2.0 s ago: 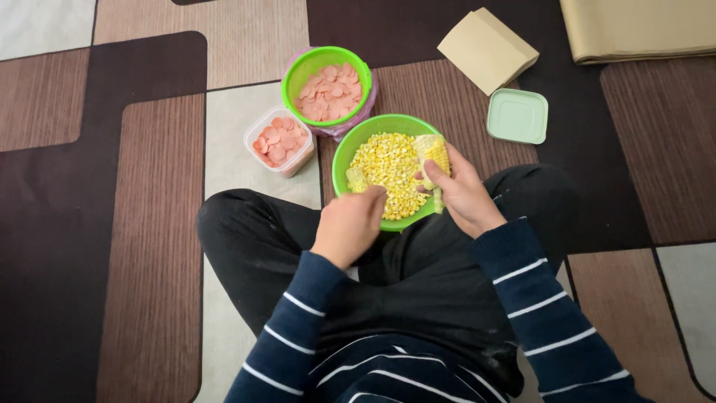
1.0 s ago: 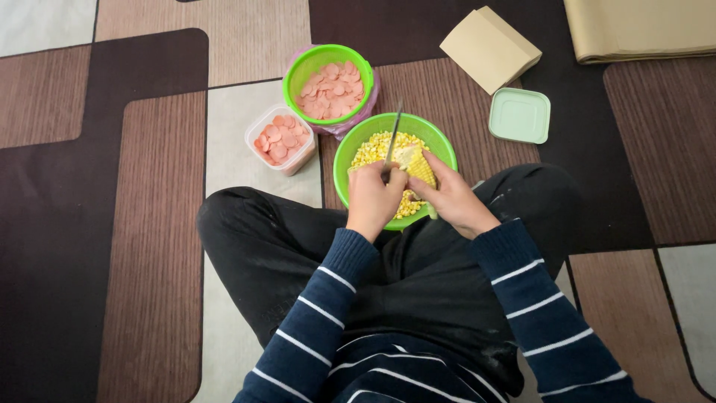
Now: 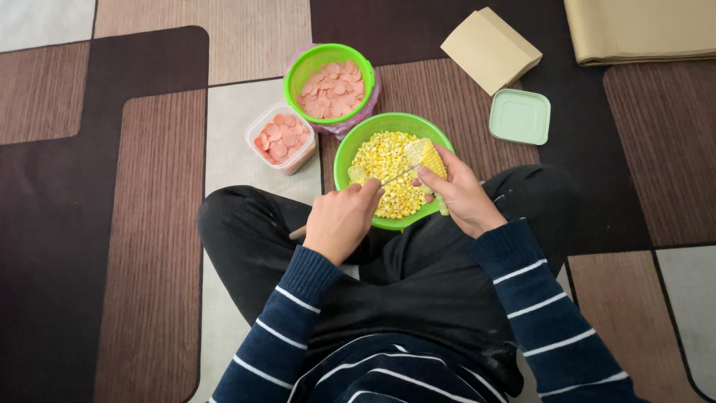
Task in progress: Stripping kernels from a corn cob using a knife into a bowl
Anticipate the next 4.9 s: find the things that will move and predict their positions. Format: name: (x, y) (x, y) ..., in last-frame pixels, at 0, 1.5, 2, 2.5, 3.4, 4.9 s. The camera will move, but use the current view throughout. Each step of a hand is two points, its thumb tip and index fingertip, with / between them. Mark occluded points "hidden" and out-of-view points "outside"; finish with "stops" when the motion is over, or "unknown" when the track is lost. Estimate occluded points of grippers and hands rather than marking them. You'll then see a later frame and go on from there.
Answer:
knife with wooden handle: (358, 198) (374, 211) (386, 167) (391, 163) (383, 167) (374, 211)
left hand: (377, 197)/(374, 194) (397, 193)/(388, 199) (414, 170)/(401, 169) (398, 173)/(403, 177) (398, 164)/(397, 161) (397, 197)/(388, 203)
right hand: (417, 170)/(421, 144) (425, 165)/(428, 140) (414, 179)/(424, 144) (412, 182)/(422, 148) (428, 159)/(420, 149) (421, 166)/(428, 140)

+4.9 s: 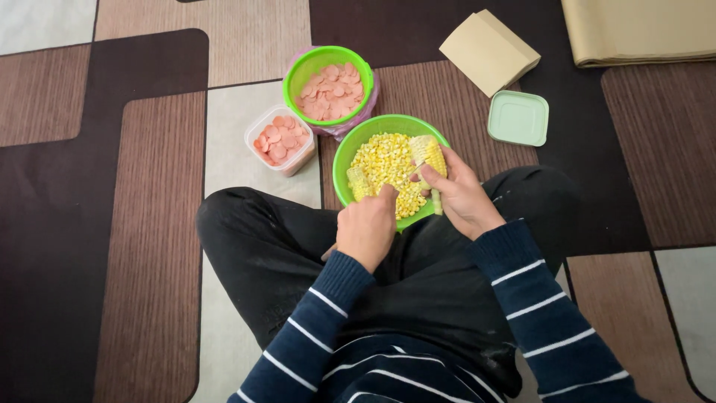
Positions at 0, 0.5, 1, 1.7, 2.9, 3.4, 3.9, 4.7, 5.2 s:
knife with wooden handle: (373, 213) (360, 197) (386, 168) (385, 166) (356, 204) (362, 206) (370, 211) (378, 170) (391, 165)
partly stripped corn cob with stalk: (428, 160) (428, 160) (414, 170) (417, 165) (420, 164) (421, 164) (424, 160) (416, 165) (414, 165)
left hand: (396, 198)/(387, 204) (380, 192)/(371, 197) (409, 176)/(397, 176) (404, 168)/(406, 170) (365, 203)/(369, 203) (369, 203)/(376, 204) (391, 195)/(387, 200) (404, 173)/(395, 174) (399, 174)/(399, 178)
right hand: (420, 167)/(426, 142) (416, 170)/(431, 140) (410, 188)/(420, 150) (417, 172)/(418, 146) (412, 179)/(416, 147) (415, 177)/(423, 147) (419, 171)/(422, 144) (412, 181)/(420, 145) (410, 184)/(418, 147)

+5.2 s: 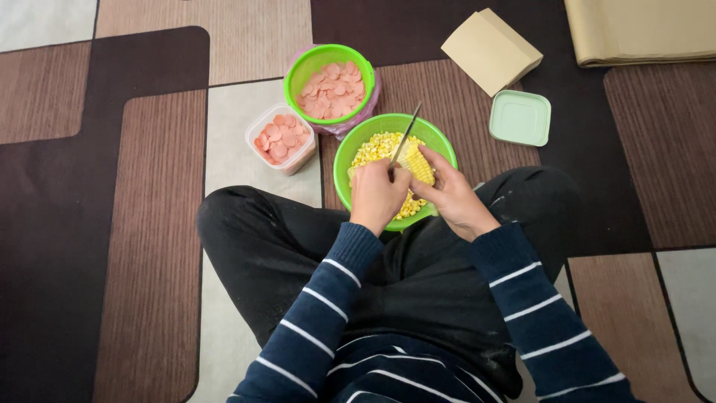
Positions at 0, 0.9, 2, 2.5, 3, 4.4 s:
knife with wooden handle: (393, 163) (368, 182) (356, 200) (360, 204) (371, 210) (390, 167)
left hand: (401, 172)/(401, 177) (384, 176)/(381, 164) (375, 196)/(371, 196) (376, 197)/(372, 202) (393, 197)/(387, 201) (402, 178)/(395, 180)
right hand: (412, 182)/(420, 145) (426, 162)/(427, 141) (420, 168)/(420, 142) (417, 172)/(423, 143) (421, 166)/(427, 141) (408, 186)/(415, 147)

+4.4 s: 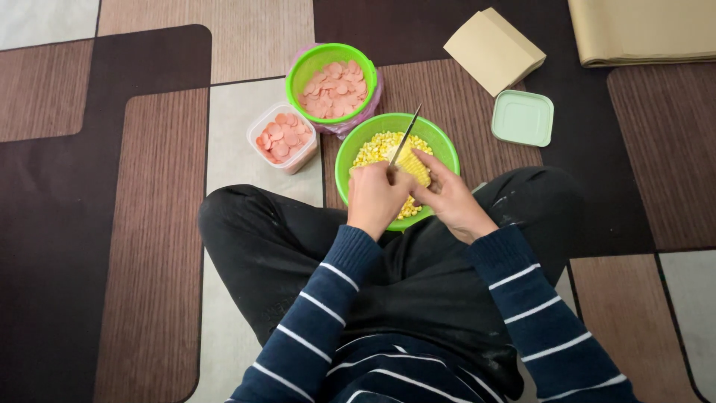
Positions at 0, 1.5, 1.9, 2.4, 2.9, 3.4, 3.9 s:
knife with wooden handle: (392, 167) (361, 201) (361, 202) (361, 200) (360, 201) (378, 213) (369, 185)
partly stripped corn cob with stalk: (411, 167) (425, 157) (422, 158) (423, 158) (421, 158) (428, 151) (424, 155)
left hand: (404, 178)/(396, 179) (374, 201)/(370, 202) (367, 204)/(371, 204) (370, 201)/(372, 203) (371, 200)/(372, 204) (400, 199)/(389, 208) (391, 185)/(386, 184)
right hand: (409, 186)/(416, 147) (426, 171)/(423, 143) (423, 174)/(422, 144) (426, 172)/(418, 146) (425, 172)/(415, 147) (432, 165)/(431, 137) (421, 174)/(424, 142)

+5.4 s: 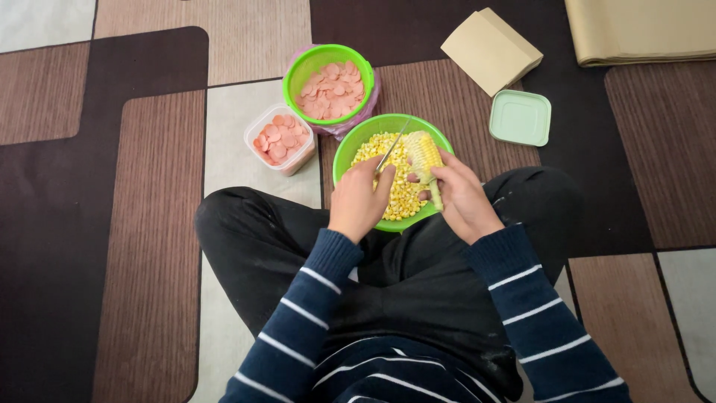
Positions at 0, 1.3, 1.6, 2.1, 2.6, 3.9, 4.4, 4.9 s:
knife with wooden handle: (375, 174) (366, 209) (375, 213) (371, 182) (390, 170) (352, 200) (353, 199) (359, 206)
partly stripped corn cob with stalk: (424, 157) (423, 152) (425, 150) (419, 155) (409, 164) (419, 157) stops
left hand: (389, 167)/(384, 160) (385, 201)/(379, 206) (399, 199)/(389, 207) (395, 180)/(389, 183) (405, 177)/(398, 182) (378, 194)/(378, 190) (370, 198)/(369, 195) (373, 203)/(373, 206)
right hand: (428, 168)/(424, 145) (427, 167)/(425, 140) (432, 164)/(428, 139) (423, 172)/(423, 143) (417, 184)/(418, 146) (432, 163)/(423, 147) stops

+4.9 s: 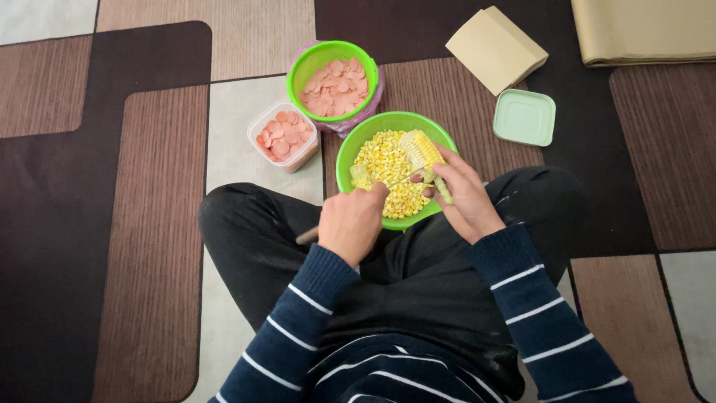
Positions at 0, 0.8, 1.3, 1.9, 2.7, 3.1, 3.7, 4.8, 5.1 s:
knife with wooden handle: (361, 204) (371, 183) (395, 167) (392, 163) (368, 207) (367, 206) (386, 216) (401, 168) (399, 168)
partly stripped corn cob with stalk: (423, 154) (421, 151) (411, 161) (418, 154) (429, 149) (428, 149) (438, 145) (413, 154) (418, 151)
left hand: (375, 201)/(375, 205) (395, 181)/(387, 177) (409, 178)/(400, 181) (409, 165)/(410, 170) (392, 201)/(388, 199) (389, 199)/(380, 204) (410, 200)/(402, 208) (408, 173)/(401, 181) (409, 170)/(408, 179)
right hand: (433, 166)/(426, 144) (433, 167)/(430, 142) (419, 180)/(418, 145) (426, 169)/(426, 142) (442, 157)/(430, 139) (439, 160)/(431, 137) (448, 156)/(447, 146) (421, 175)/(423, 147) (424, 170)/(427, 143)

